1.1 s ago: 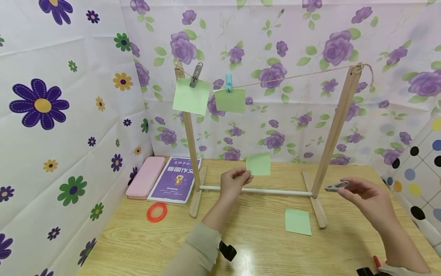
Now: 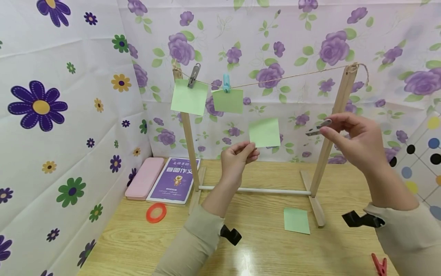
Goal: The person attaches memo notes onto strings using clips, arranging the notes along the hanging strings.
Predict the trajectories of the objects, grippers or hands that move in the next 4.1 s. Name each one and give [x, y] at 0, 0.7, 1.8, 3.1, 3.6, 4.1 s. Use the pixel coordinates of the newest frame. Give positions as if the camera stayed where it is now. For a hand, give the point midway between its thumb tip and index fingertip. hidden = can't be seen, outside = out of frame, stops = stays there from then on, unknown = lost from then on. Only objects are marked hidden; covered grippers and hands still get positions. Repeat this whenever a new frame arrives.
green memo note: [265, 133] [266, 114] [267, 104] stops
gray clip: [318, 128] [291, 86] [269, 78] [269, 81] [269, 84] [268, 85]
left hand: [251, 143] [251, 128] [251, 119] [250, 115] [249, 116] [253, 119]
right hand: [319, 126] [293, 83] [265, 71] [264, 75] stops

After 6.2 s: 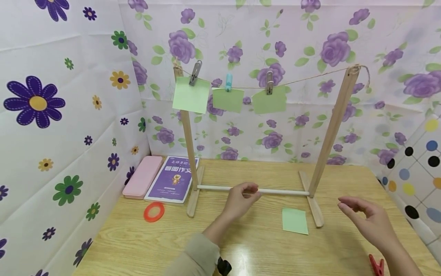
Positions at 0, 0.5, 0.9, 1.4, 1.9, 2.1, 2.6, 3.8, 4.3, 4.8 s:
green memo note: [295, 221] [295, 221] [295, 221] [295, 221] [290, 220] [288, 219] [284, 216] [282, 179] [285, 166] [288, 154]
red clip: [377, 266] [377, 266] [377, 266] [377, 266] [374, 253] [373, 253] [375, 252] [371, 203] [366, 180] [357, 149]
left hand: [257, 189] [259, 201] [268, 207] [280, 209] [278, 215] [272, 219] [272, 212] [268, 180] [270, 171] [272, 162]
right hand: [333, 200] [351, 221] [362, 232] [360, 251] [356, 252] [355, 253] [359, 254] [360, 199] [356, 178] [348, 149]

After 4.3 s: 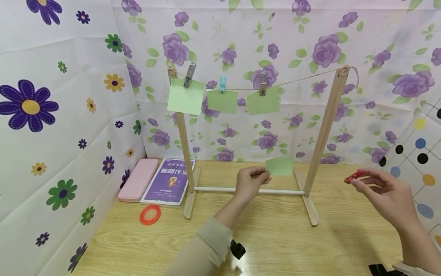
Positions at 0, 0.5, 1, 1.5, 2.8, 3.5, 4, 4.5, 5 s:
green memo note: [279, 166] [282, 154] [287, 146] [294, 137] [304, 107] [308, 103] [310, 100] stops
red clip: [354, 177] [344, 147] [334, 125] [331, 103] [325, 65] [321, 70] [320, 72] [319, 76] [318, 77]
left hand: [265, 171] [267, 163] [272, 155] [277, 148] [284, 121] [287, 117] [289, 114] stops
right hand: [349, 176] [341, 148] [332, 127] [330, 103] [329, 51] [323, 55] [320, 59] [317, 65] [315, 69]

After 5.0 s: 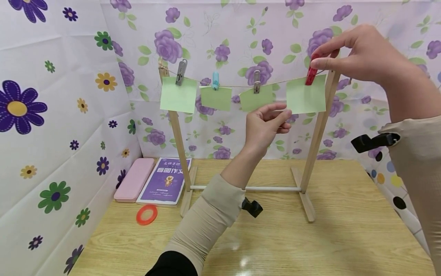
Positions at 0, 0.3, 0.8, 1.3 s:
right hand: [309, 64] [308, 64] [313, 52] [321, 50]

